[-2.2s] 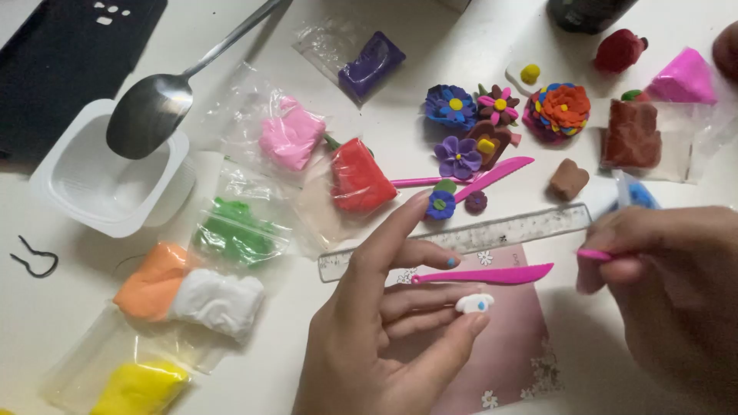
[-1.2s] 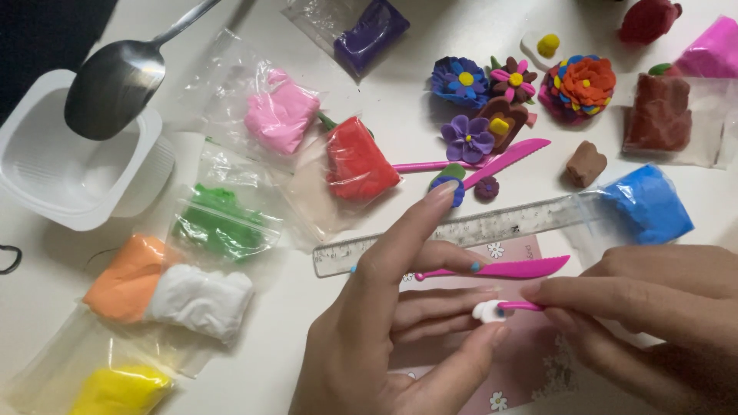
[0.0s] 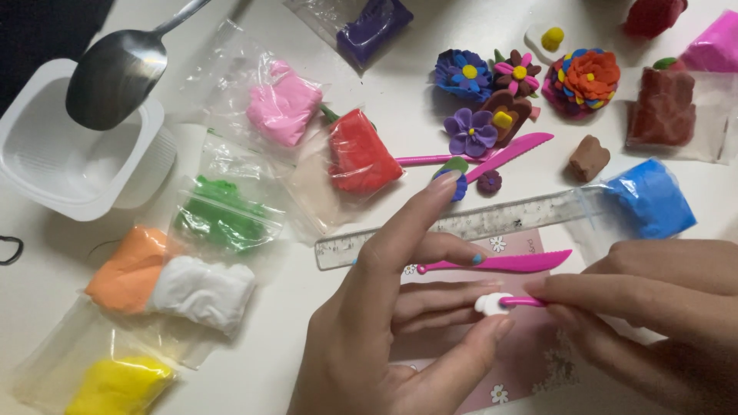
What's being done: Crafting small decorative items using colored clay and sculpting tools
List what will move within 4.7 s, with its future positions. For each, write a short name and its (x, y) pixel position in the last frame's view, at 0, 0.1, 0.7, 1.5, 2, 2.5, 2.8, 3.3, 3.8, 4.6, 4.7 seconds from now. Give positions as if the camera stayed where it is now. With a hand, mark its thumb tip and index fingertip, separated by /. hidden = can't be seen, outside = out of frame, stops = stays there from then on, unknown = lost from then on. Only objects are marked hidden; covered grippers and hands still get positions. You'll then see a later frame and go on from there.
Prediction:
small white clay figure with blue dot: (492, 304) (492, 304) (491, 306) (493, 305) (501, 309) (504, 313) stops
thin pink sculpting tool: (534, 302) (534, 302) (535, 304) (578, 267) (584, 320) (561, 317) (554, 318) (553, 314) stops
tiny blue clay ball: (476, 259) (476, 258) (474, 257) (476, 260) (498, 297) (496, 304) (498, 309) (500, 306) (502, 306) (507, 306) (508, 308)
left hand: (508, 327)/(448, 182) (510, 332)/(449, 181) (513, 334)/(445, 180) (490, 324)/(453, 193) (513, 337)/(453, 192) (526, 337)/(449, 201) (526, 339)/(458, 209) (516, 337)/(463, 208) (513, 334)/(464, 208) (517, 338)/(469, 209) (515, 341)/(470, 211)
right hand: (552, 312)/(521, 281) (555, 311)/(522, 282) (557, 317)/(519, 282) (593, 285)/(554, 251) (570, 338)/(557, 300) (563, 337)/(578, 301) (563, 340)/(568, 303) (564, 335)/(572, 302) (562, 336)/(574, 300) (564, 335)/(567, 300) (566, 331)/(565, 295)

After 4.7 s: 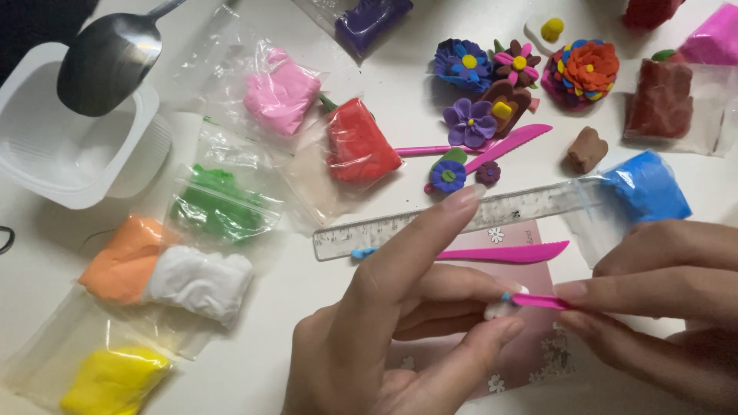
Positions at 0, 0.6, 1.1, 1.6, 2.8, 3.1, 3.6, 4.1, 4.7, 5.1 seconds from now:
small white clay figure with blue dot: (503, 305) (508, 317) (481, 310) stops
thin pink sculpting tool: (552, 303) (583, 235) (545, 208) (515, 215) (512, 218) (506, 213) (545, 241) (577, 257) (591, 267) (602, 275)
left hand: (512, 329)/(469, 200) (504, 313)/(535, 242) (487, 319)/(499, 227) (482, 292)/(473, 195) (470, 293)/(473, 189) (464, 293)/(464, 193) (461, 299)/(464, 201) (473, 303)/(485, 221) (493, 320)/(465, 197) (513, 332)/(468, 188)
right hand: (561, 322)/(561, 286) (587, 248)/(586, 223) (555, 225)/(566, 213) (526, 258)/(507, 227) (522, 268)/(500, 254) (521, 271)/(498, 245) (511, 290)/(476, 280) (540, 289)/(547, 267) (513, 345)/(499, 321) (556, 318)/(514, 303)

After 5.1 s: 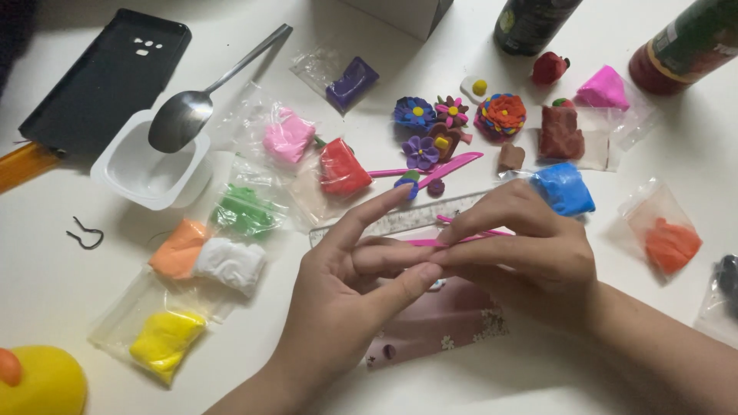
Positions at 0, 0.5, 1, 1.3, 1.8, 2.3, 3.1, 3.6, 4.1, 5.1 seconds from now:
thin pink sculpting tool: (487, 232) (442, 218) (441, 219) (441, 218) (440, 216) (439, 217) (482, 235) (484, 234) stops
tiny blue clay ball: hidden hidden hidden hidden (423, 238) hidden hidden (442, 242) hidden hidden
left hand: (434, 272)/(410, 187) (411, 244)/(392, 185) (413, 254)/(406, 206) (415, 255)/(410, 219) (406, 248)/(409, 219) (392, 253)/(414, 219) (381, 261)/(419, 211) (381, 253)/(416, 204) (379, 266)/(417, 204) (384, 275)/(414, 199)
right hand: (460, 261)/(438, 257) (442, 251)/(440, 232) (442, 256)/(437, 237) (444, 253)/(432, 240) (450, 249)/(438, 228) (443, 248)/(430, 241) (449, 238)/(433, 230) (459, 229)/(428, 225) (450, 237)/(434, 232) (459, 231)/(438, 230)

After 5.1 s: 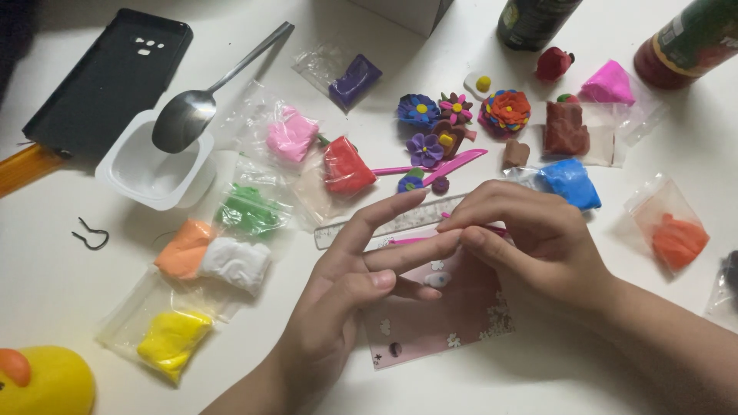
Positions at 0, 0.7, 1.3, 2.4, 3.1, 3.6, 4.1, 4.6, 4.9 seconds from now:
left hand: (391, 276)/(420, 198) (385, 273)/(421, 197) (396, 286)/(429, 200) (401, 277)/(431, 193) (391, 256)/(419, 190) (390, 252)/(419, 189) (367, 246)/(414, 178) (359, 237)/(411, 171) (363, 242)/(410, 169)
right hand: (465, 230)/(444, 229) (457, 228)/(443, 228) (457, 226)/(448, 226) (461, 218)/(448, 218) (461, 224)/(440, 212) (463, 225)/(442, 213) (466, 240)/(457, 188) (462, 229)/(472, 206) (462, 226)/(465, 211)

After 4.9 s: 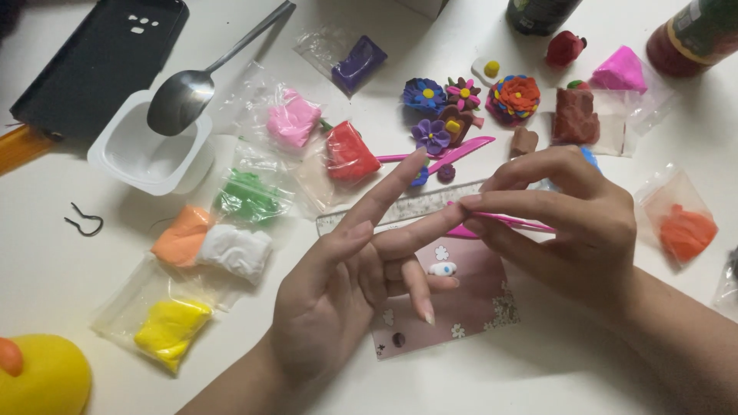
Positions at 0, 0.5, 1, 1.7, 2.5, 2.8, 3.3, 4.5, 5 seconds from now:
thin pink sculpting tool: (517, 222) (522, 225) (515, 223) (514, 223) (519, 225) (521, 226) (524, 227) (523, 228) (481, 215)
left hand: (370, 231)/(418, 157) (374, 238)/(419, 158) (363, 228)/(418, 156) (365, 231)/(421, 157) (375, 240)/(424, 163) (376, 238)/(426, 164) (375, 238)/(424, 162) (376, 238)/(428, 168) (398, 248)/(431, 179)
right hand: (469, 216)/(474, 201) (472, 207)/(472, 199) (468, 209)/(467, 199) (476, 208)/(467, 203) (471, 208)/(468, 204) (474, 208)/(470, 205) (467, 217)/(469, 204) (472, 208)/(469, 207) (481, 204)/(478, 198)

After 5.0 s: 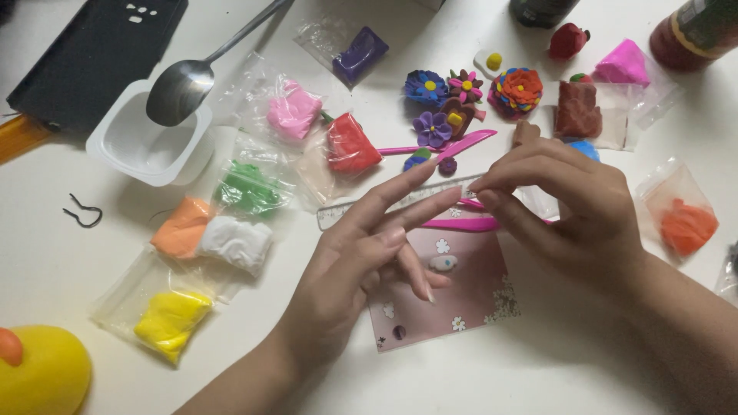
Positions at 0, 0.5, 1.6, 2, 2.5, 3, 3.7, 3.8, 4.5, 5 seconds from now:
small white clay figure with blue dot: (443, 263) (443, 263) (447, 261) (445, 262) (451, 263) (451, 258) (452, 251) (455, 252) (455, 260) (452, 259)
thin pink sculpting tool: (484, 205) (503, 212) (504, 211) (506, 211) (502, 212) (503, 212) (505, 212) (503, 213) (471, 205) (464, 204)
left hand: (401, 236)/(435, 168) (425, 254)/(436, 215) (442, 272)/(443, 261) (442, 278)/(444, 252) (441, 277)/(443, 264) (463, 290)/(463, 281) (445, 266)/(454, 241) (447, 265)/(459, 240) (453, 278)/(465, 245) (455, 277)/(462, 247)
right hand: (483, 194)/(481, 188) (473, 210)/(471, 211) (470, 209)/(465, 211) (471, 210)/(467, 212) (467, 214)/(459, 210) (468, 212)/(458, 209) (473, 212)/(470, 217) (481, 217)/(473, 220) (473, 253)/(467, 238) (471, 248)/(461, 240)

